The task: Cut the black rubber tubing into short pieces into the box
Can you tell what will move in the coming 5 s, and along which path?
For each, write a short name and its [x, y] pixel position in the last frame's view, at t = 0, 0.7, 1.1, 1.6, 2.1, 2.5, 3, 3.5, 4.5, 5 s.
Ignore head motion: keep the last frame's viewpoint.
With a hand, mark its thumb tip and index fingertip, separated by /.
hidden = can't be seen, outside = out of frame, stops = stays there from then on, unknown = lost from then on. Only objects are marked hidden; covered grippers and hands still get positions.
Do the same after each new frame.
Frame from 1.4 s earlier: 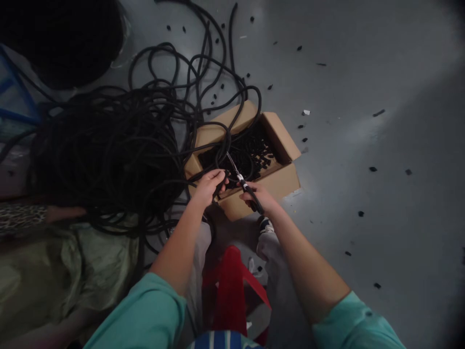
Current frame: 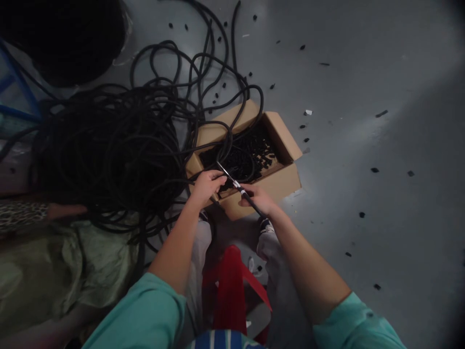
black-handled scissors: [239, 187] [240, 187] [239, 186] [246, 182] [240, 187] [240, 188] [239, 187] [240, 187] [242, 184] [248, 180]
left hand: [227, 178]/[227, 178] [227, 180]/[228, 178] [227, 173]/[227, 181] [222, 174]/[219, 170] [228, 178]/[226, 176] [229, 177]/[229, 175] [228, 176]/[228, 178] [227, 179]/[226, 174] stops
right hand: [240, 203]/[232, 188] [242, 203]/[233, 190] [241, 200]/[234, 191] [245, 198]/[239, 184] [242, 205]/[233, 187] [242, 204]/[234, 184] [241, 202]/[233, 189] [243, 203]/[233, 193] [243, 200]/[236, 190] [245, 195]/[241, 186]

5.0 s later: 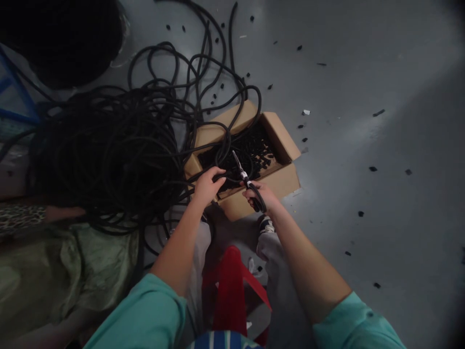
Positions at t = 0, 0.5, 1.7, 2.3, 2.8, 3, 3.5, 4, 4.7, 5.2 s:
black-handled scissors: [247, 180] [240, 188] [238, 187] [239, 185] [244, 182] [242, 184] [240, 187] [239, 186] [243, 183] [240, 186]
right hand: [244, 195]/[240, 186] [245, 205]/[234, 188] [242, 202]/[234, 193] [242, 201]/[232, 189] [245, 199]/[237, 185] [246, 203]/[236, 186] [243, 203]/[233, 189] [243, 202]/[234, 193] [244, 200]/[236, 187] [245, 205]/[234, 189]

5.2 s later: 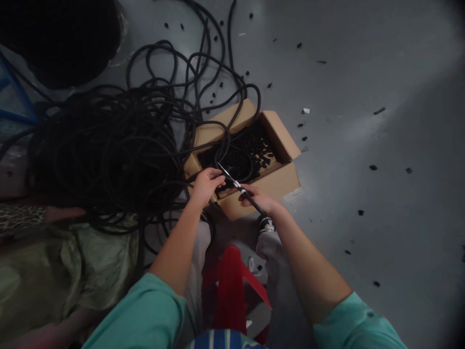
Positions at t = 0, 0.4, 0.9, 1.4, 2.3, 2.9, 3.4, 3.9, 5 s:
black-handled scissors: [239, 186] [239, 186] [239, 187] [239, 186] [237, 187] [228, 193] [207, 227] outside hidden
long black rubber tubing: [198, 177] [198, 177] [198, 178] [198, 177] [197, 180] [182, 179] [128, 232] [51, 287] hidden
left hand: [226, 177]/[222, 174] [226, 178]/[225, 176] [224, 180]/[226, 174] [225, 178]/[227, 175] [225, 181]/[226, 178] [212, 184]/[214, 179] [127, 245]/[147, 219] [60, 322]/[86, 257] unknown
right hand: [244, 205]/[233, 189] [243, 203]/[233, 189] [242, 204]/[233, 193] [242, 202]/[235, 193] [240, 203]/[232, 193] [231, 219]/[222, 197] unknown

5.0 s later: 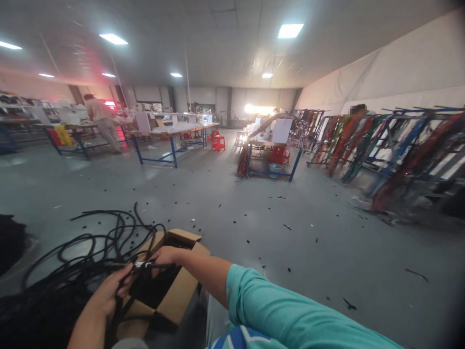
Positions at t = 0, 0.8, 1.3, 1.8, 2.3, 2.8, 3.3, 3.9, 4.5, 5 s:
black-handled scissors: [143, 265] [152, 249] [161, 247] [161, 251] [162, 255] [163, 253] [159, 250] [149, 247] [145, 252] [157, 246]
long black rubber tubing: [122, 286] [133, 256] [136, 254] [135, 254] [136, 254] [141, 249] [141, 250] [134, 247] [128, 253] [117, 259]
left hand: [137, 261]/[127, 280] [145, 246]/[143, 251] [146, 247]/[144, 243] [143, 250]/[140, 248] [140, 255]/[137, 251] [145, 249]/[143, 246] [146, 249]/[144, 247] [139, 244]/[136, 245] [135, 250]/[133, 253] [125, 257]/[130, 252]
right hand: [151, 275]/[146, 269] [159, 259]/[151, 254] [165, 257]/[159, 253] unknown

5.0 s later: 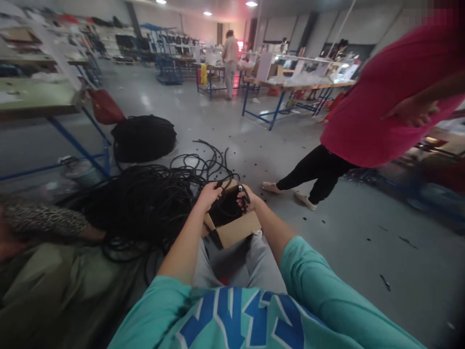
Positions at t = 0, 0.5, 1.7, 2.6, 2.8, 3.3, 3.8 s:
black-handled scissors: [242, 193] [243, 206] [243, 228] [241, 207] [240, 206] [244, 205] [247, 195]
long black rubber tubing: [218, 186] [217, 195] [221, 217] [224, 197] [224, 194] [231, 200] [230, 191]
left hand: [223, 189]/[226, 186] [223, 198]/[225, 191] [234, 221]/[232, 225] [233, 199]/[233, 204] [233, 196]/[233, 201] [237, 199]/[237, 204] [236, 191]/[237, 193]
right hand: [238, 193]/[239, 199] [242, 218]/[238, 206] [244, 245]/[237, 228] [242, 221]/[237, 212] [241, 219]/[237, 211] [243, 217]/[240, 210] [244, 202]/[243, 199]

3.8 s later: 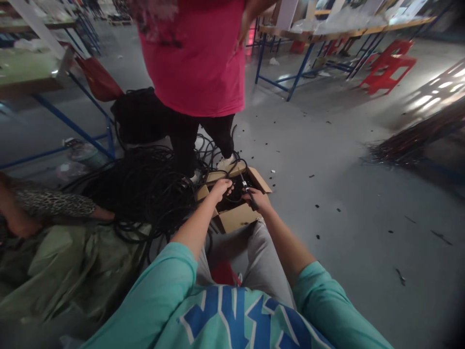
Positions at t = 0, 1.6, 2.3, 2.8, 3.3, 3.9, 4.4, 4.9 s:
black-handled scissors: [246, 188] [227, 212] [226, 214] [223, 215] [221, 212] [220, 205] [218, 224] [249, 251]
long black rubber tubing: [227, 182] [215, 214] [211, 214] [208, 216] [205, 214] [201, 214] [194, 239] [199, 234]
left hand: [234, 183]/[234, 186] [230, 209]/[227, 209] [229, 212]/[227, 213] [225, 215]/[224, 216] [223, 211]/[222, 211] [221, 203]/[220, 202] [219, 224]/[217, 220] [215, 244]/[214, 225]
right hand: [242, 197]/[242, 192] [227, 222]/[231, 212] [243, 234]/[246, 234] unknown

